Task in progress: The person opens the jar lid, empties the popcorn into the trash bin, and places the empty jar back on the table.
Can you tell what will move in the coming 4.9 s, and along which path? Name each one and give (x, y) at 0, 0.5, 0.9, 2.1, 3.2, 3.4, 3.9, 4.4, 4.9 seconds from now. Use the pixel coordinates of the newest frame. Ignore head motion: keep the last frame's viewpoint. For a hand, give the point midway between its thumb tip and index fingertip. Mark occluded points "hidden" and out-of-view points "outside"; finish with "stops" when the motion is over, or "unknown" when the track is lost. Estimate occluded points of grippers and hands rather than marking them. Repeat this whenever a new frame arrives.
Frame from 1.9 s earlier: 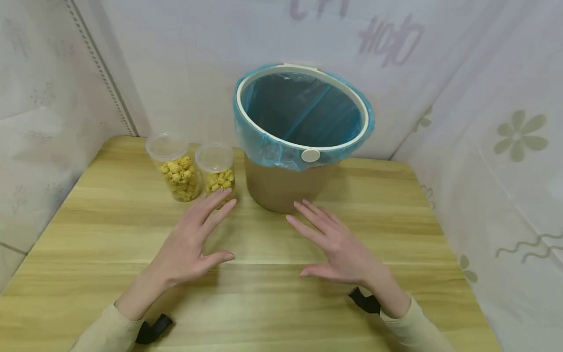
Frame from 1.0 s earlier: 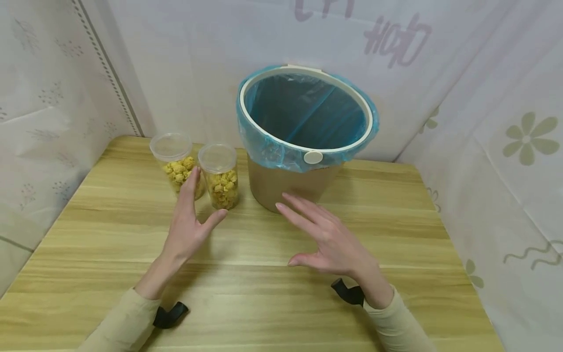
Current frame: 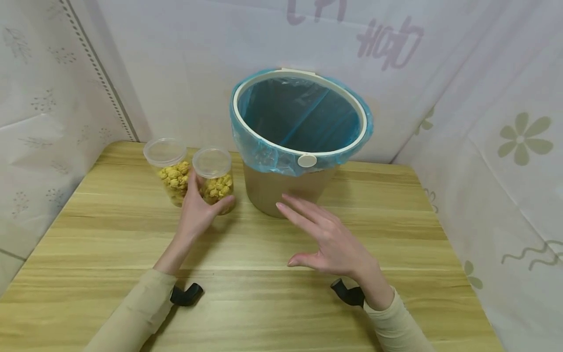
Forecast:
clear plastic popcorn jar: (216, 181) (217, 182) (222, 189) (253, 220) (253, 228) (254, 229) (253, 223) stops
clear round jar lid: (212, 161) (214, 163) (220, 167) (279, 214) (291, 231) (292, 231) (294, 224) (291, 228) (290, 228)
left hand: (207, 179) (211, 185) (216, 190) (245, 220) (254, 229) (254, 228) (249, 225) stops
right hand: (276, 236) (277, 236) (278, 237) (286, 224) (281, 231) (282, 233) (284, 223) (281, 229) (281, 230)

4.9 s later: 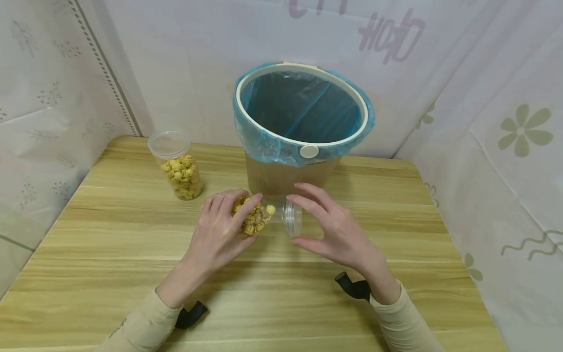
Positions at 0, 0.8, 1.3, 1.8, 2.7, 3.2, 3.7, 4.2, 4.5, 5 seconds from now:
clear plastic popcorn jar: (256, 214) (254, 214) (258, 219) (256, 222) (249, 214) (249, 210) (246, 206) (241, 202) (238, 200) (231, 197)
clear round jar lid: (293, 218) (295, 219) (293, 222) (292, 221) (296, 221) (307, 219) (320, 219) (335, 219) (345, 219) (354, 217)
left hand: (250, 215) (251, 216) (252, 219) (252, 224) (243, 215) (240, 212) (238, 209) (232, 204) (229, 203) (223, 200)
right hand: (283, 221) (281, 220) (280, 226) (283, 229) (284, 223) (295, 222) (307, 222) (324, 220) (333, 219) (342, 216)

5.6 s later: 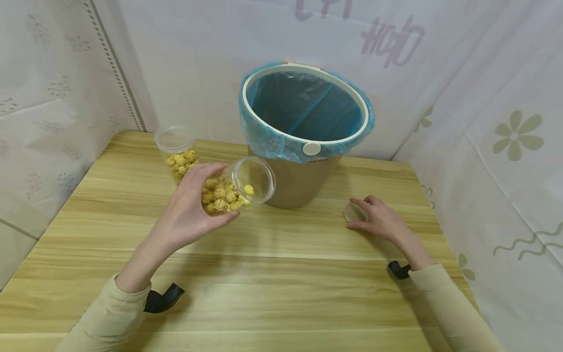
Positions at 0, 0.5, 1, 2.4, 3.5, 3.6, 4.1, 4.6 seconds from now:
clear plastic popcorn jar: (230, 189) (229, 186) (230, 179) (228, 153) (232, 118) (232, 116) (236, 99) (235, 88)
left hand: (223, 192) (222, 188) (222, 181) (220, 155) (223, 120) (223, 116) (224, 100) (224, 88)
right hand: (343, 214) (344, 212) (349, 199) (362, 165) (373, 107) (370, 103) (356, 96) (354, 101)

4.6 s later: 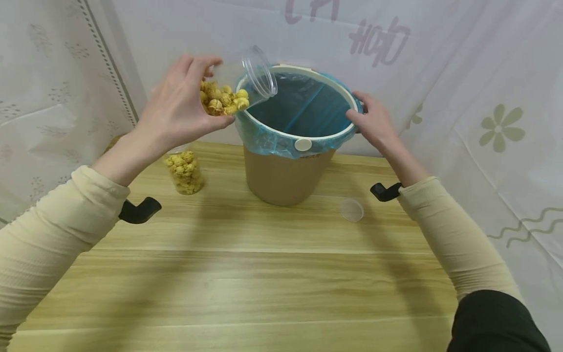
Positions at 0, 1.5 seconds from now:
clear plastic popcorn jar: (228, 89) (237, 69)
left hand: (218, 90) (235, 63)

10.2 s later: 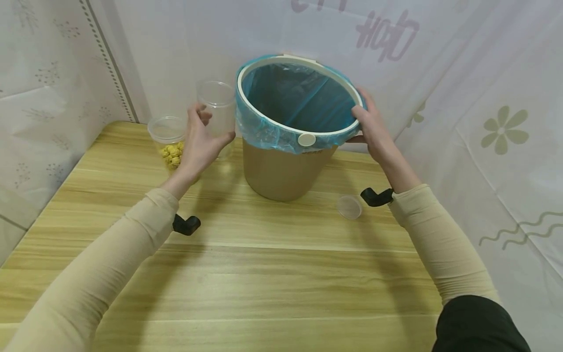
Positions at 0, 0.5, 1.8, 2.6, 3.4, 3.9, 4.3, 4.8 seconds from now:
clear plastic popcorn jar: (219, 117) (222, 132) (224, 147) stops
left hand: (211, 118) (213, 132) (211, 147) (197, 165) (162, 167) (157, 159) (167, 156) (168, 154)

